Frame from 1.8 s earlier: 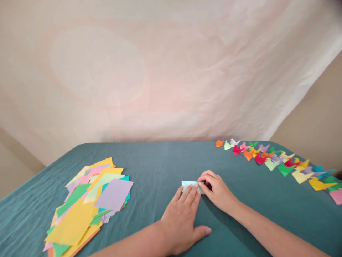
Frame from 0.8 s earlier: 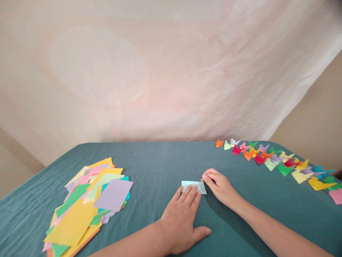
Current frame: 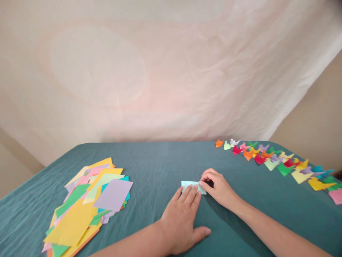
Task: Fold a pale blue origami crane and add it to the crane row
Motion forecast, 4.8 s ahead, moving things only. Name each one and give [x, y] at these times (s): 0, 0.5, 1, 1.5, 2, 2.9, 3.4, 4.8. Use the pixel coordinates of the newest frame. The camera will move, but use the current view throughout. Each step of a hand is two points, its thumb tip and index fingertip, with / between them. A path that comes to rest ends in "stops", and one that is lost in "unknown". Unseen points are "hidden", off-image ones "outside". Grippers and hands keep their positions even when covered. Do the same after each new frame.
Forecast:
right hand: [202, 182]/[202, 184] [203, 181]/[202, 184] [202, 182]/[201, 184] [203, 182]/[200, 183] [197, 196]/[195, 198] [210, 198]/[210, 201] [202, 196]/[198, 195] [202, 189]/[196, 178]

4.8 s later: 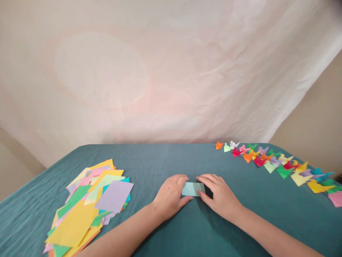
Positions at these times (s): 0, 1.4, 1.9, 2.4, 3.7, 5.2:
left hand: [191, 198]/[190, 182] [186, 187]/[192, 187] [186, 185]/[191, 186] [188, 189]/[194, 186] [180, 189]/[189, 189] [201, 208]/[201, 186]
right hand: [202, 190]/[196, 180] [202, 187]/[197, 183] [202, 186]/[199, 188] [202, 183]/[200, 187] [205, 186]/[194, 184] [200, 182]/[199, 187]

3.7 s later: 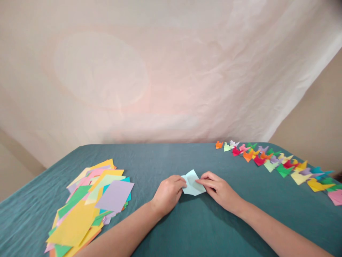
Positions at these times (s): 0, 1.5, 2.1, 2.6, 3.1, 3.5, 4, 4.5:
left hand: [181, 188]/[189, 189] [201, 207]/[202, 185] [205, 220]/[201, 188] unknown

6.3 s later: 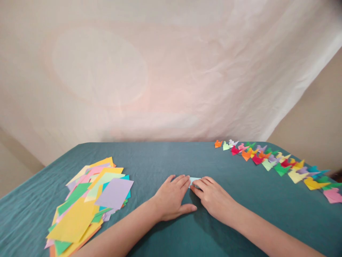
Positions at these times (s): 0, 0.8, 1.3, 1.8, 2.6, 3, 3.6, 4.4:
left hand: [198, 209]/[194, 183] [197, 210]/[193, 182] [196, 210]/[194, 182] [193, 210]/[195, 188] [190, 207]/[184, 191] [191, 209]/[181, 192] [188, 192]/[184, 187] [188, 192]/[190, 177]
right hand: [197, 195]/[191, 189] [205, 190]/[203, 194] [201, 191]/[193, 186] [201, 191]/[193, 185] [201, 191]/[194, 186] [204, 190]/[199, 190] [204, 188]/[198, 189] [196, 184]/[191, 176]

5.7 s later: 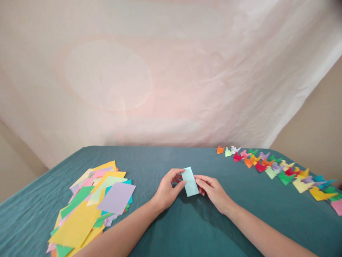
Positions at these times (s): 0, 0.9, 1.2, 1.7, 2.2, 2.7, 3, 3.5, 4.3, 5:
pale blue origami paper: [190, 182] [189, 186] [188, 188] [189, 184] [190, 188] [191, 190] [191, 190] [191, 190] [190, 192] [190, 189]
left hand: [185, 182]/[186, 172] [186, 179]/[187, 174] [185, 181]/[190, 174] [187, 184]/[189, 177] [188, 187]/[190, 183] [191, 190]/[191, 187] [190, 188]/[191, 187] [190, 187]/[190, 188] [191, 190]/[190, 187] [190, 189]/[189, 185]
right hand: [196, 180]/[192, 181] [195, 185]/[192, 181] [194, 188]/[189, 183] [195, 185]/[190, 178] [195, 184]/[190, 182] [195, 187]/[193, 185] [195, 188]/[192, 182] [196, 186]/[194, 184] [196, 189]/[193, 183] [197, 184]/[195, 184]

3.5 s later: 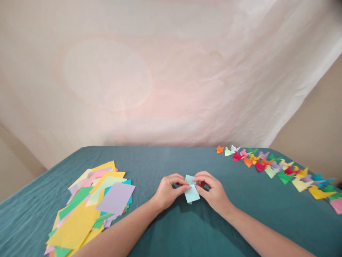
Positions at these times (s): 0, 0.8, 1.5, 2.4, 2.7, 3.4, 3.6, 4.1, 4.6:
left hand: [190, 187]/[190, 188] [191, 190]/[190, 187] [190, 189]/[189, 185] [188, 185]/[188, 187] [187, 182]/[186, 185] [188, 182]/[187, 184] [188, 183]/[188, 185] [191, 186]/[189, 175] [189, 183]/[189, 179]
right hand: [195, 186]/[194, 184] [196, 188]/[193, 183] [197, 184]/[195, 184] [199, 185]/[193, 184] [197, 187]/[193, 185] [197, 185]/[197, 190] [194, 186]/[198, 191] [195, 185]/[195, 189] [199, 182]/[199, 185]

